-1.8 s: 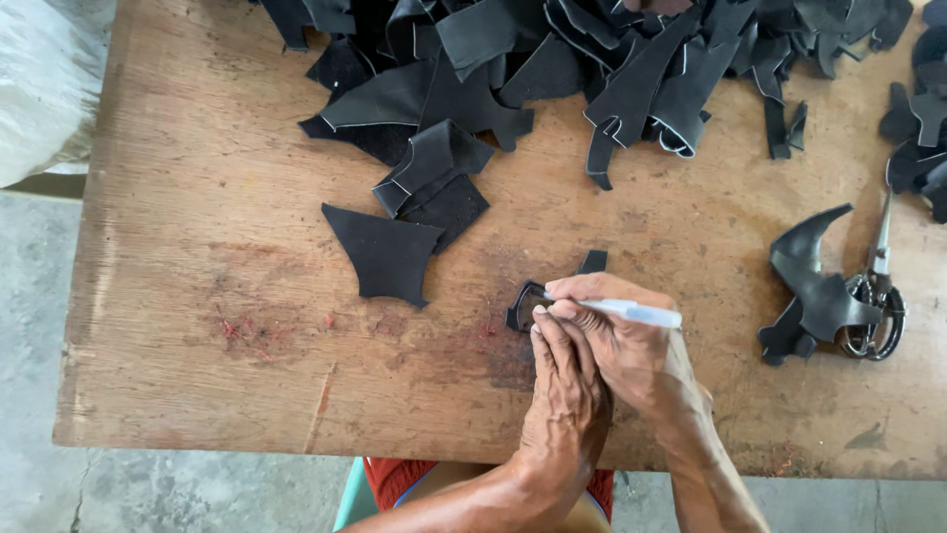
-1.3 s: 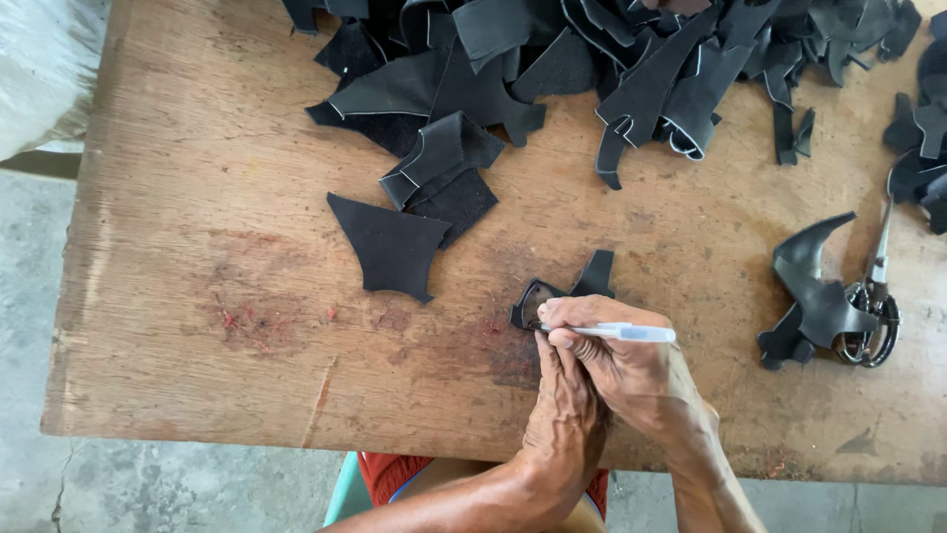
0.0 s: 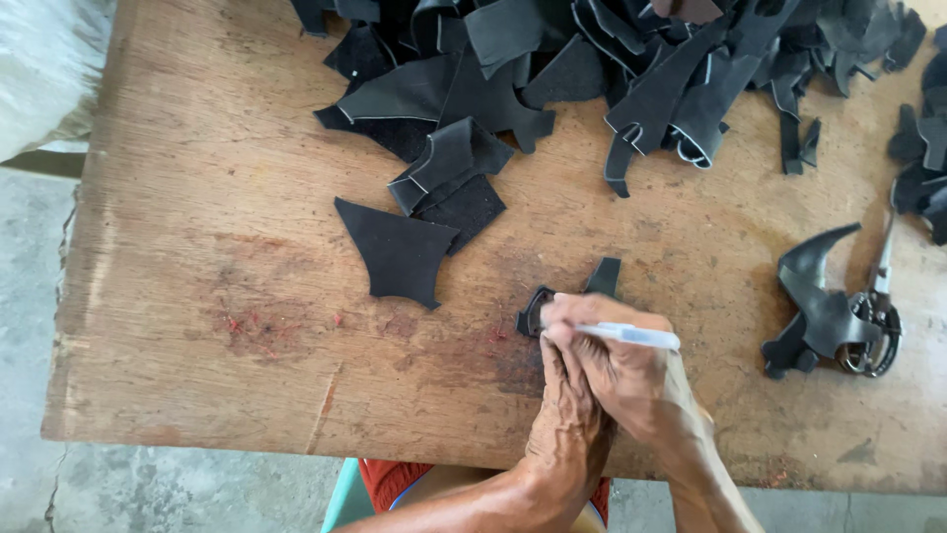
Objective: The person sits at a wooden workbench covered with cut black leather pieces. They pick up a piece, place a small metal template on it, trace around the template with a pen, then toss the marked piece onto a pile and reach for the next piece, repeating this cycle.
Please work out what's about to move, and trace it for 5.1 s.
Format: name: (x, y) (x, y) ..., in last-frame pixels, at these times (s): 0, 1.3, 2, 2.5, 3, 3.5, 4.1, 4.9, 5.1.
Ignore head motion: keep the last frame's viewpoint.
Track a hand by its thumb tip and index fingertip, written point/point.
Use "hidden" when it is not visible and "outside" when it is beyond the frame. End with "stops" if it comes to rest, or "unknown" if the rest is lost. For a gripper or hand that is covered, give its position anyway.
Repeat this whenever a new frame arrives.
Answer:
white ballpoint pen: (611, 333) (635, 321) (657, 342) (633, 305) (648, 324) (663, 351) (679, 354) (671, 356) (660, 356)
small metal template: (543, 312) (546, 312) (551, 312) (550, 310) (550, 312) (554, 314) (569, 317) hidden hidden
black leather piece with narrow waist: (596, 287) (592, 351) stops
left hand: (591, 424)/(590, 364) (558, 408)/(570, 345) (559, 406)/(574, 341) (560, 406)/(573, 347) (557, 403)/(573, 339) (550, 400)/(574, 335) (546, 379)/(580, 331) (553, 328)/(585, 326) (552, 330)/(582, 330)
right hand: (554, 330)/(548, 316) (575, 307)/(572, 294) (596, 329)/(593, 316) (576, 302)/(573, 287) (590, 318)/(583, 305) (602, 336)/(596, 321) (626, 343)/(618, 334) (621, 349)/(619, 342) (605, 353)/(603, 342)

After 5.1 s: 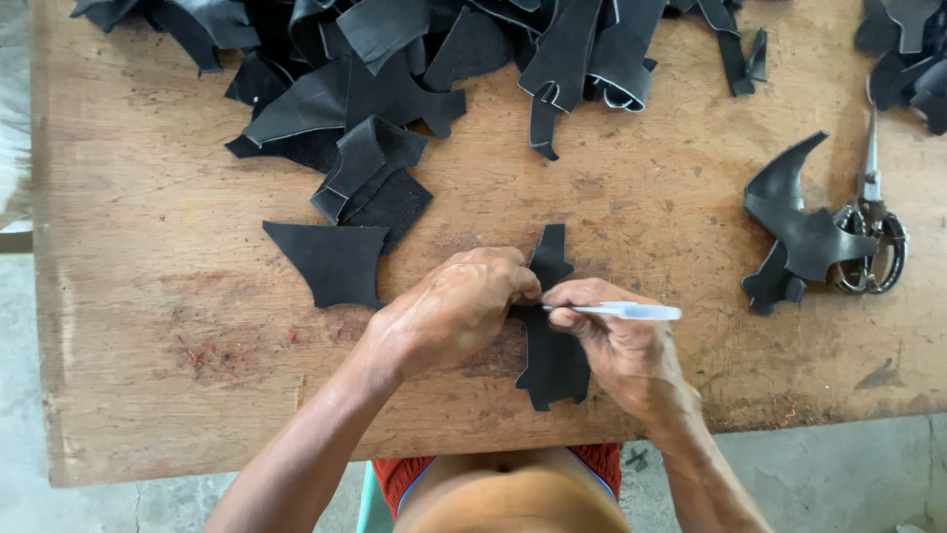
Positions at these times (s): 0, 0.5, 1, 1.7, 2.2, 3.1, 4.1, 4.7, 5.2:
white ballpoint pen: (613, 309) (614, 310) (592, 304) (593, 305) (557, 282) (657, 256) (682, 264) (701, 269) (536, 281)
small metal template: hidden hidden hidden hidden hidden (632, 250) (635, 255) (647, 271) (507, 301)
black leather piece with narrow waist: (545, 321) (543, 319) (541, 326) (541, 328) (543, 321) (535, 308) (524, 274) (530, 305) (518, 310)
left hand: (498, 303)/(531, 298) (491, 307)/(532, 291) (494, 297)/(524, 292) (498, 303)/(525, 294) (487, 320)/(526, 300) (500, 263)/(481, 257) (517, 354)/(515, 283) (502, 343)/(477, 263) (421, 297)/(410, 275)
right hand: (558, 316)/(555, 305) (554, 311)/(551, 299) (537, 315)/(533, 300) (536, 314)/(530, 306) (555, 295)/(553, 281) (633, 275)/(649, 269) (641, 276)/(650, 271) (660, 289)/(663, 274) (534, 309)/(542, 298)

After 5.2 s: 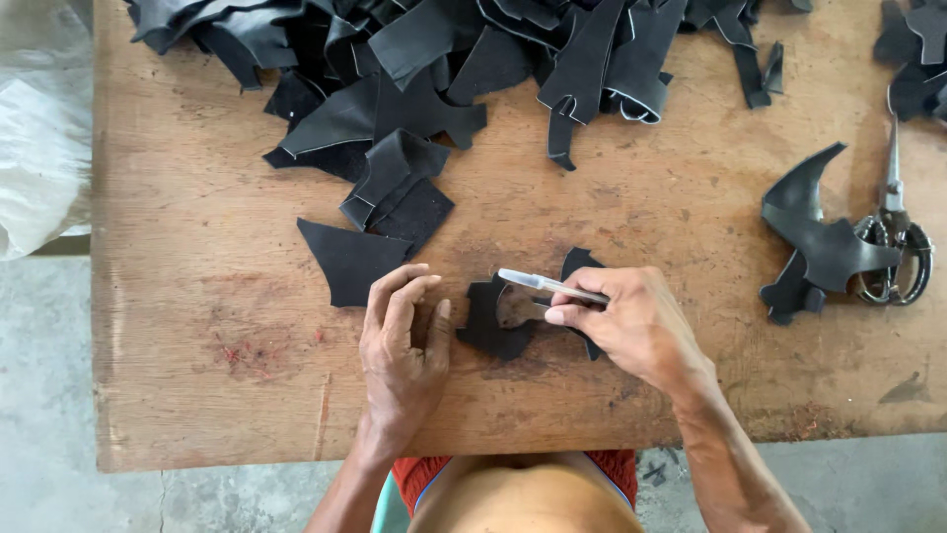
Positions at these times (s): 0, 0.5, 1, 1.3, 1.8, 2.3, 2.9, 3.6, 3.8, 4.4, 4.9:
white ballpoint pen: (553, 287) (536, 271) (560, 276) (559, 274) (554, 272) (568, 269) (565, 271) (556, 267) (559, 266) (560, 265) (553, 274)
small metal template: (525, 306) (510, 301) (512, 304) (510, 306) (504, 306) (502, 306) (509, 306) (499, 306) stops
left hand: (443, 301)/(432, 280) (479, 315)/(454, 282) (484, 317)/(462, 273) (457, 291)/(449, 263) (473, 314)/(445, 262) (472, 316)/(446, 262) (480, 313)/(449, 260) (471, 317)/(443, 259) (470, 316)/(443, 260) (472, 316)/(444, 260) (474, 315)/(464, 281)
right hand: (552, 314)/(560, 304) (534, 311)/(547, 303) (550, 313)/(559, 296) (549, 314)/(558, 293) (543, 310)/(554, 291) (559, 296)/(565, 283) (552, 314)/(565, 285) (540, 306)/(555, 283) (544, 301)/(557, 284) (543, 316)/(556, 286) (542, 313)/(554, 289)

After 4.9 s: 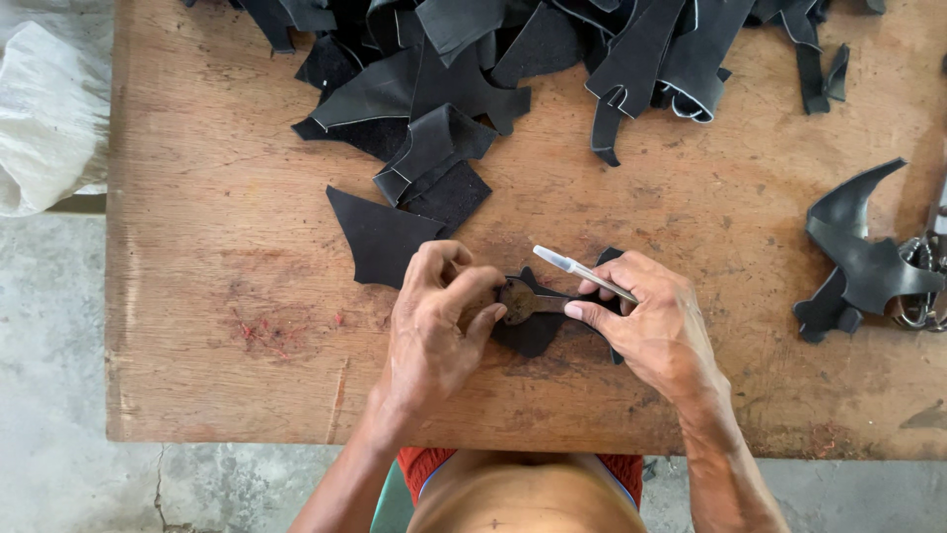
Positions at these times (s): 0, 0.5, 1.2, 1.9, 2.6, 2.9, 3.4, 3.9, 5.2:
white ballpoint pen: (584, 274) (588, 289) (777, 271) (617, 295) (588, 291) (590, 311) (573, 316) (582, 308) (596, 284)
black leather piece with narrow waist: (550, 311) (555, 320) (572, 319) (547, 307) (525, 320) (526, 322) (528, 323) (528, 322) (523, 307)
left hand: (502, 312)/(496, 275) (501, 310)/(487, 279) (518, 371)/(545, 311) (566, 382)/(548, 324) (575, 389)/(553, 327) (579, 392)/(560, 328) (583, 403)/(570, 347) (580, 397)/(566, 339) (560, 387)/(552, 325)
right hand: (570, 313)/(584, 289) (569, 324)/(588, 306) (754, 281)/(704, 293) (557, 296)/(554, 282) (539, 295)/(538, 278) (538, 322)/(536, 305) (525, 326)/(523, 309) (535, 326)/(527, 309) (538, 286)/(536, 271)

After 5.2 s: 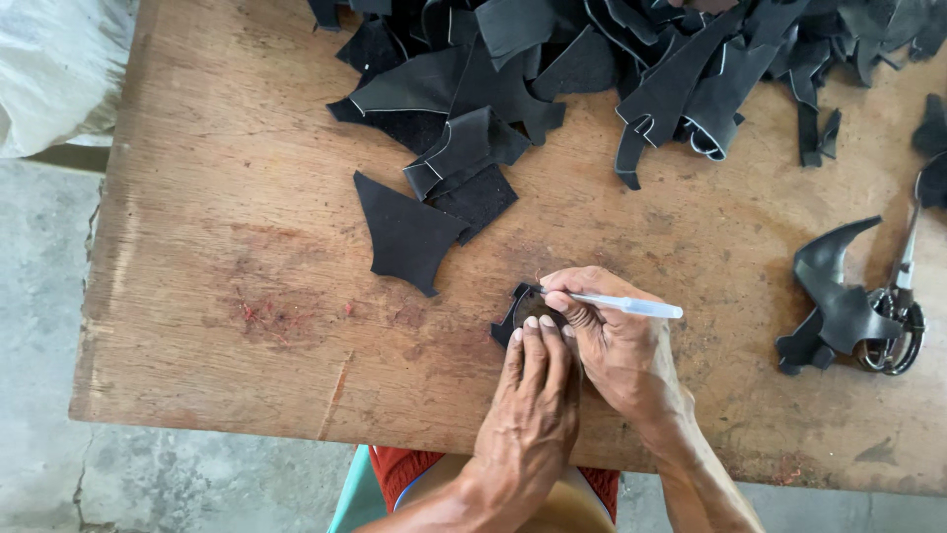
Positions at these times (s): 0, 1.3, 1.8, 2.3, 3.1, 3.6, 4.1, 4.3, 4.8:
white ballpoint pen: (611, 302) (640, 339) (661, 347) (655, 350) (637, 353) (614, 355) (631, 347) (625, 346) (619, 287)
small metal template: (533, 308) (536, 312) (548, 310) (575, 332) hidden hidden hidden hidden hidden
black leather piece with narrow waist: (524, 318) (565, 323) (582, 336) (583, 341) (563, 338) (580, 328) (560, 340) (574, 341) (578, 349)
left hand: (557, 401)/(554, 338) (539, 398)/(554, 331) (534, 390)/(562, 325) (541, 328)/(566, 326) (534, 327)/(566, 321) (549, 326)/(549, 327) (540, 321)/(558, 321) (538, 321)/(564, 318) (529, 315)/(521, 297)
right hand: (554, 298)/(552, 283) (582, 331)/(580, 314) (605, 335)/(605, 323) (597, 347)/(598, 338) (572, 344)/(573, 327) (548, 346)/(549, 331) (568, 339)/(571, 330) (604, 338)/(591, 326) (598, 350)/(639, 296)

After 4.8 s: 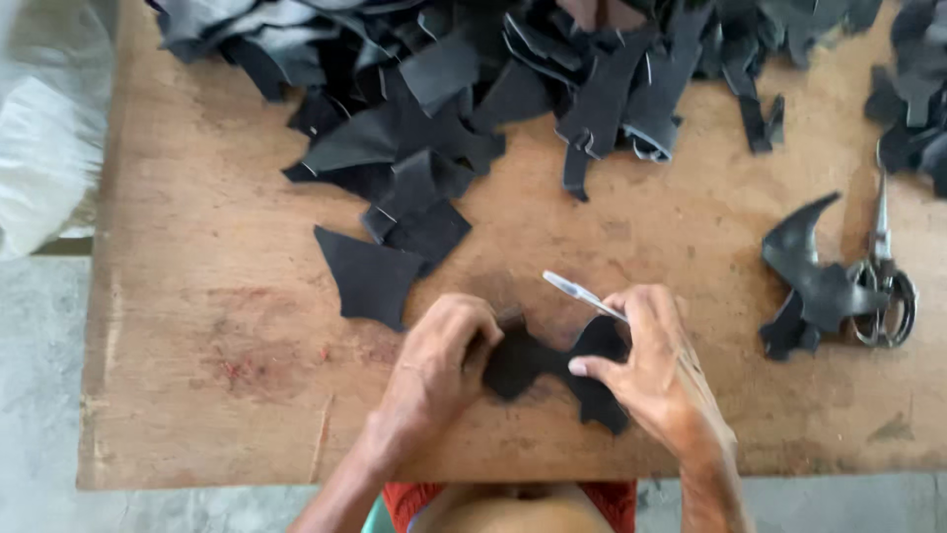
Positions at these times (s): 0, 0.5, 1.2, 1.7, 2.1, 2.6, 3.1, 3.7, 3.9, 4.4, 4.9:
white ballpoint pen: (587, 298) (750, 278) (590, 306) (624, 288) (582, 300) (576, 322) (613, 303) (617, 308) (604, 310) (601, 262) (599, 269)
small metal template: hidden (568, 337) (570, 303) (571, 282) (568, 280) (568, 280) (568, 280) (568, 280) (568, 280) (568, 285) (586, 278)
black leather piece with narrow waist: (556, 363) (680, 319) (823, 268) stops
black leather piece with curved notch: (416, 191) (416, 191) (416, 191) (437, 177) (519, 324) (532, 329) (517, 317) (523, 318) (520, 319) (510, 319) (501, 321)
left hand: (499, 337)/(486, 321) (553, 343)/(549, 333) (549, 297)/(556, 270) (415, 188)/(420, 148) (522, 302)/(540, 279) (528, 340)/(523, 281) (490, 322)/(487, 261) (494, 315)/(502, 283) (497, 323)/(498, 274) (487, 313)/(492, 280) (486, 302)/(507, 272)
right hand: (577, 362)/(607, 303) (733, 315)/(756, 299) (582, 315)/(591, 303) (596, 294)/(604, 280) (555, 328)/(548, 311) (556, 341)/(575, 349) (575, 352)/(591, 340) (586, 332)/(586, 315) (582, 338)/(582, 321) (579, 294)/(596, 268) (590, 286)/(605, 288)

